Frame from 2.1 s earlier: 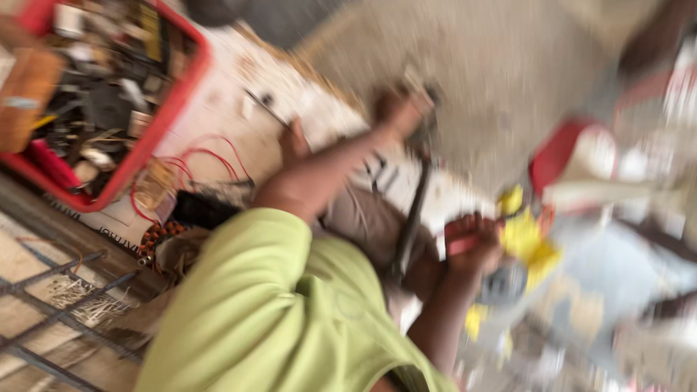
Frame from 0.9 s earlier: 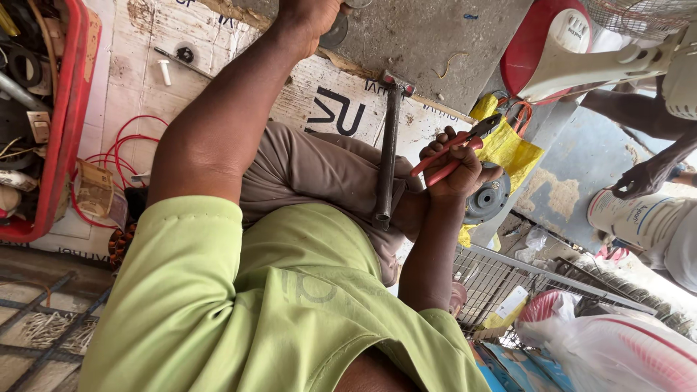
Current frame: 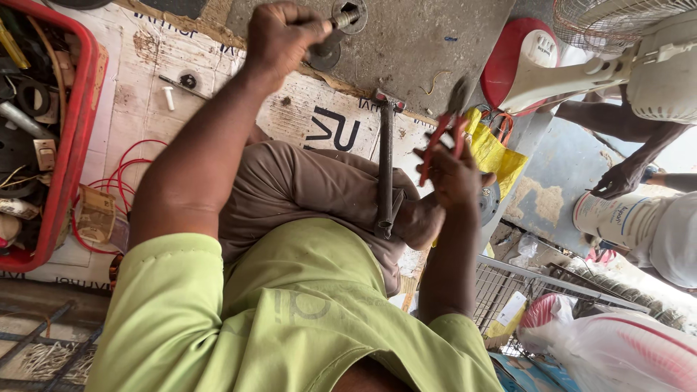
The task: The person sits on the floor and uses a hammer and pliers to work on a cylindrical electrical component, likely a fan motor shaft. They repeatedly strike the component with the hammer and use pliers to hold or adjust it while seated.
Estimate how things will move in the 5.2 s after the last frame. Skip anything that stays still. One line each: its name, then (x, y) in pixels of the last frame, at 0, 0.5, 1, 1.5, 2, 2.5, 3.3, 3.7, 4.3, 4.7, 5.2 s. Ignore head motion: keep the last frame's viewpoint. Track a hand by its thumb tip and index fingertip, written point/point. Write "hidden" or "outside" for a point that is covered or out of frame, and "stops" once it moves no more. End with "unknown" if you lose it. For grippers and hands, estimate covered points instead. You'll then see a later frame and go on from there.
red-handled pliers: (451, 118) (409, 74) (414, 28) outside (426, 22) (391, 82) (399, 69) (451, 22) outside (389, 74) (403, 41)
left hand: (322, 25)/(319, 24) (334, 10)/(323, 11) (334, 8)/(323, 9) (334, 10)/(318, 14) (334, 13)/(318, 13) (328, 11)/(315, 8) (331, 16)/(317, 10) (332, 20)/(318, 12) (332, 17)/(322, 10) (337, 19)/(326, 14) (337, 20)/(326, 12)
right hand: (439, 147)/(447, 124) (390, 140)/(435, 84) (378, 100)/(426, 49) (420, 84)/(490, 34) (414, 99)/(463, 33) (377, 131)/(405, 78) (381, 135)/(419, 72) (393, 85)/(428, 53) (425, 94)/(512, 45) (374, 140)/(408, 81) (394, 101)/(435, 69)

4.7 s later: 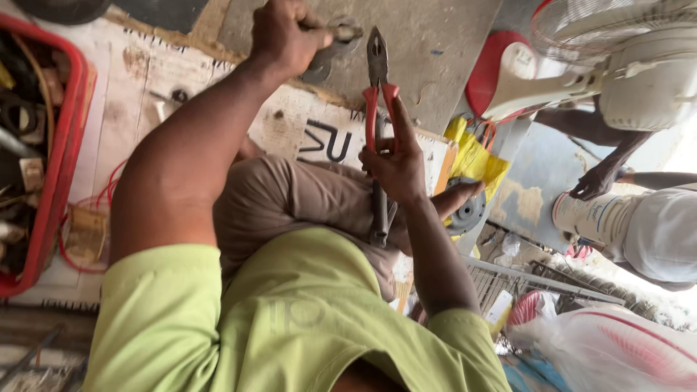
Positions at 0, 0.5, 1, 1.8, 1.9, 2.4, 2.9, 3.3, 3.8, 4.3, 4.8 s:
red-handled pliers: (380, 90) (394, 61) (568, 8) (501, 34) (400, 64) (489, 21) (390, 84) (443, 54) (513, 12) (402, 84) (376, 86)
right hand: (367, 153)/(399, 97) (386, 116)/(424, 87) (442, 101)/(535, 70) (414, 106)/(493, 77) (373, 123)/(415, 84) (418, 114)/(495, 65) (377, 148)/(413, 91) (385, 109)/(445, 67) (430, 98)/(513, 54) (387, 146)/(423, 93) (369, 140)/(402, 89)

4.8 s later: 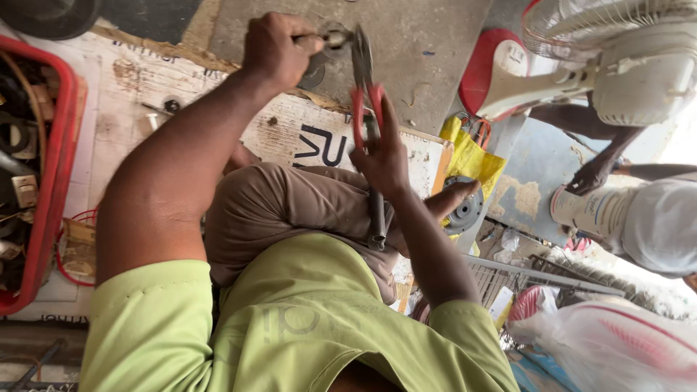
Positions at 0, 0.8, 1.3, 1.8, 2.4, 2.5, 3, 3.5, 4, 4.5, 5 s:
red-handled pliers: (366, 90) (366, 87) (527, 42) (423, 47) (376, 114) (403, 71) (364, 98) (516, 36) (454, 23) (373, 108) (361, 119)
metal motor shaft: (329, 38) (329, 35) (329, 36) (329, 35) (320, 37) (322, 31) (328, 33) (330, 35) (329, 37) (328, 34) (332, 15)
left hand: (319, 42)/(315, 36) (322, 39)/(311, 32) (319, 42)/(310, 37) (318, 43)/(308, 38) (312, 34)/(301, 26) (313, 38)/(303, 27) (315, 39)/(303, 27) (319, 36)/(312, 32) (320, 38)/(308, 31) (328, 51)/(320, 34) (334, 20)/(307, 24)
right hand: (361, 144)/(392, 93) (355, 151)/(386, 93) (430, 99)/(525, 66) (399, 121)/(450, 64) (368, 160)/(396, 109) (386, 144)/(425, 83) (356, 152)/(378, 94) (411, 107)/(488, 77) (410, 112)/(475, 55) (367, 155)/(384, 101) (359, 143)/(361, 131)

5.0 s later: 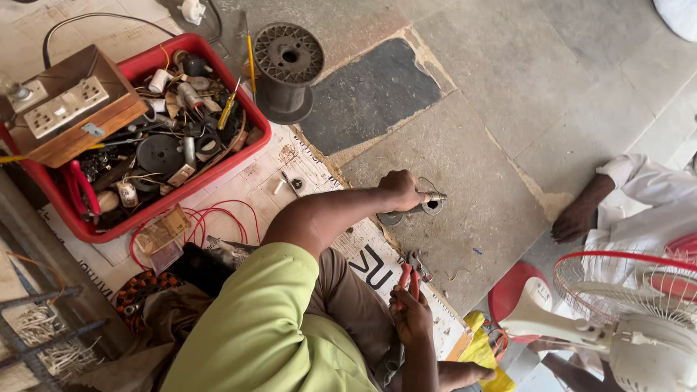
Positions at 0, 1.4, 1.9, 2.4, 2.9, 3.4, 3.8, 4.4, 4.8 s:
red-handled pliers: (411, 272) (489, 245) (431, 259) (538, 262) (513, 245) (439, 257) (560, 269) (538, 255) (419, 261)
metal motor shaft: (430, 197) (420, 207) stops
left hand: (430, 200)/(410, 194) (412, 200)/(407, 196) stops
right hand: (400, 289)/(405, 282) (452, 287)/(505, 261) (402, 294)/(442, 270) (461, 273)/(506, 277) (459, 284)/(520, 274) (406, 297)/(452, 271) (468, 278)/(534, 289) (474, 285)/(538, 279) (393, 295)/(433, 270)

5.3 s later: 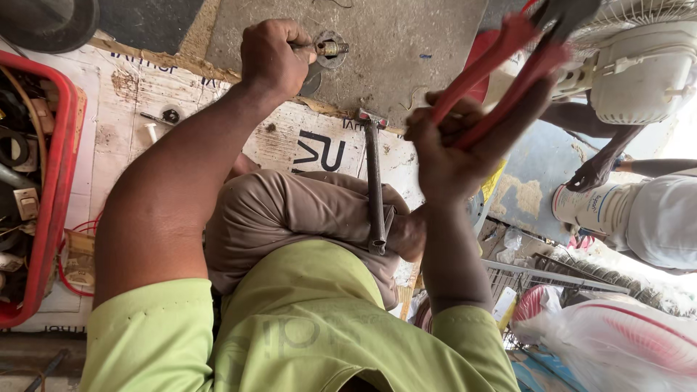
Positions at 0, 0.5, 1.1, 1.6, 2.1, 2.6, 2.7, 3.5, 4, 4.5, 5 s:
red-handled pliers: (528, 49) (390, 87) (362, 101) (503, 50) (443, 43) (364, 108) (377, 98) (355, 138) (380, 89) (425, 79) (405, 101)
metal motor shaft: (327, 49) (324, 44) (322, 45) (324, 46) (322, 45) (320, 42) (319, 42) (291, 46) (262, 29) (255, 23) (254, 22)
left hand: (311, 50)/(307, 46) (310, 48)/(303, 42) (308, 45)/(304, 40) (313, 47)/(305, 43) (310, 49)/(304, 41) (311, 43)/(303, 38) (311, 47)/(304, 42) (282, 54)/(272, 44) (246, 36)/(235, 34) (235, 33)/(230, 24) (233, 28)/(223, 36)
right hand: (412, 123)/(499, 95) (373, 152)/(412, 98) (354, 163)/(383, 110) (413, 108)/(497, 83) (404, 130)/(463, 75) (358, 167)/(384, 111) (368, 162)/(400, 103) (337, 176)/(368, 140) (353, 163)/(387, 113) (376, 159)/(420, 107) (365, 160)/(396, 119)

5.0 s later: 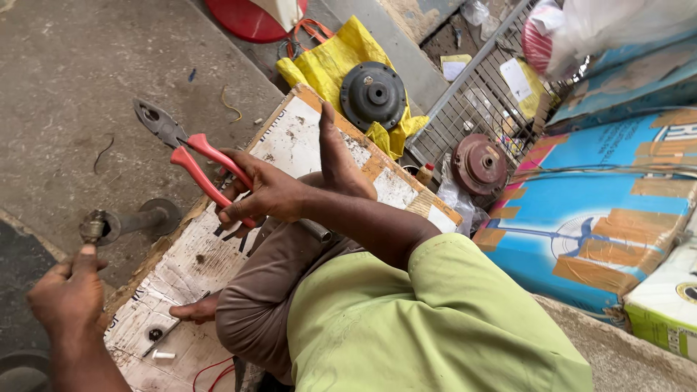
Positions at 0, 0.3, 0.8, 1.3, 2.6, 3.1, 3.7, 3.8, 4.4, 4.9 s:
red-handled pliers: (187, 148) (172, 172) (140, 145) (214, 171) (120, 89) (137, 145) (208, 157) (222, 159) (222, 155) (259, 111)
metal motor shaft: (92, 232) (102, 232) (132, 194) (126, 197) (127, 194) (123, 198) (127, 179) (120, 174) (209, 220) (215, 237)
left hand: (89, 254)/(96, 263) (100, 249)/(102, 253) (130, 207)/(126, 223) (128, 208)/(119, 215) (131, 205)/(114, 214) (129, 204)/(110, 213) (131, 191)/(121, 196) (127, 187)/(122, 194) (204, 227)/(218, 222) (213, 234)/(216, 230)
right hand: (226, 218)/(213, 154) (226, 228)/(203, 156) (219, 195)/(169, 127) (249, 202)/(211, 162) (166, 166)/(142, 93) (214, 189)/(150, 124) (255, 193)/(226, 147) (258, 191)/(245, 165) (251, 156)/(247, 165) (264, 123)/(257, 131)

